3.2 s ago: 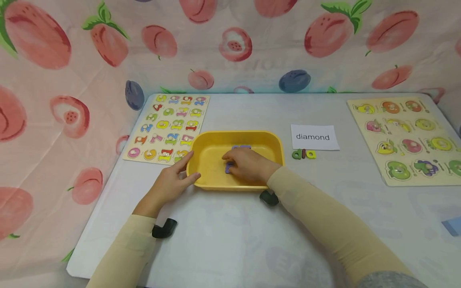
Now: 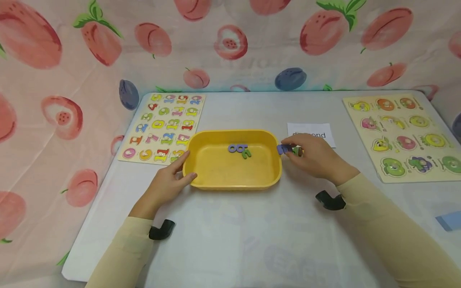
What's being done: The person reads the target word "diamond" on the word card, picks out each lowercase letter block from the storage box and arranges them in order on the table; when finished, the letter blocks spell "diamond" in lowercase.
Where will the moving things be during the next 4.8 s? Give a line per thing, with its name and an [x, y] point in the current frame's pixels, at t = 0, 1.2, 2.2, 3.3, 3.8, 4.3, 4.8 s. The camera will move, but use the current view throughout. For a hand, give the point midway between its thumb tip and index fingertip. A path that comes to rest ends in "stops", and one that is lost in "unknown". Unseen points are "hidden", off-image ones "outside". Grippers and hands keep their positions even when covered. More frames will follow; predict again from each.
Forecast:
purple letter m block: [285, 149] [320, 149] stops
right hand: [285, 149] [321, 149] [321, 152] [320, 151] [311, 141] [252, 150] [231, 159]

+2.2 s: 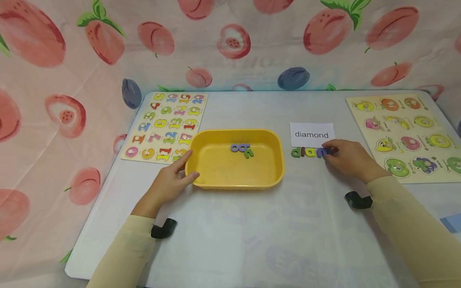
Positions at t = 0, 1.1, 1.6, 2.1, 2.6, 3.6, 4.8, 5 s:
purple letter o block: [235, 147] [235, 147] [235, 147] [235, 147] [234, 148] [233, 151] [237, 162] [237, 162]
right hand: [324, 152] [323, 151] [314, 141] [254, 150] [234, 158] stops

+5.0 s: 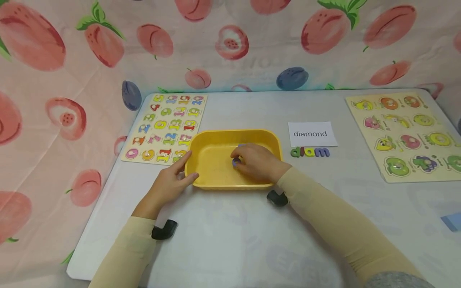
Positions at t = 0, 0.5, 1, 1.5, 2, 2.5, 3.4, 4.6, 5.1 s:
purple letter o block: [236, 162] [243, 158] [266, 151] [291, 151] [317, 153] [332, 152] stops
right hand: [234, 161] [243, 159] [266, 152] [291, 152] [316, 154] [328, 153] [335, 152] [333, 147] [320, 134]

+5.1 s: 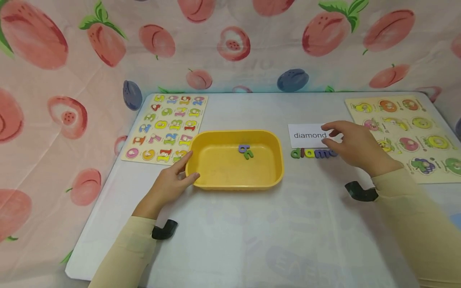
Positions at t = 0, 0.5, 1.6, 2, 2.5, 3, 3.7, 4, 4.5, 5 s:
right hand: [321, 136] [277, 143] [245, 156] [246, 158] [249, 163] [247, 164] [246, 161] [247, 161] [247, 161] [250, 163]

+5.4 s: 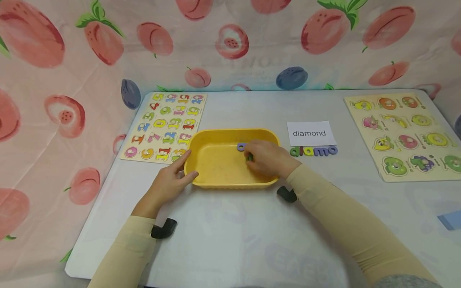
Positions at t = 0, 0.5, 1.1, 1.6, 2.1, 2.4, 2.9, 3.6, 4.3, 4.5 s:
green letter n block: [250, 157] [249, 161] [249, 158] [278, 142] [327, 135] [339, 141] [345, 146] [344, 148] stops
right hand: [248, 161] [250, 164] [247, 160] [278, 145] [324, 138] [336, 142] [341, 148] [340, 150] [330, 134] [313, 135]

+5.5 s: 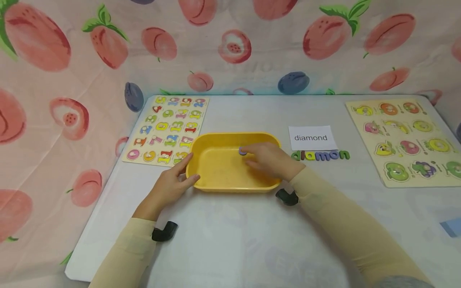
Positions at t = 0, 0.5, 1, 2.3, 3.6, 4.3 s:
purple letter d block: [243, 151] [243, 152] [245, 159] [247, 162] [273, 150] [354, 146]
right hand: [244, 157] [242, 159] [243, 161] [247, 165] [274, 152] [352, 147]

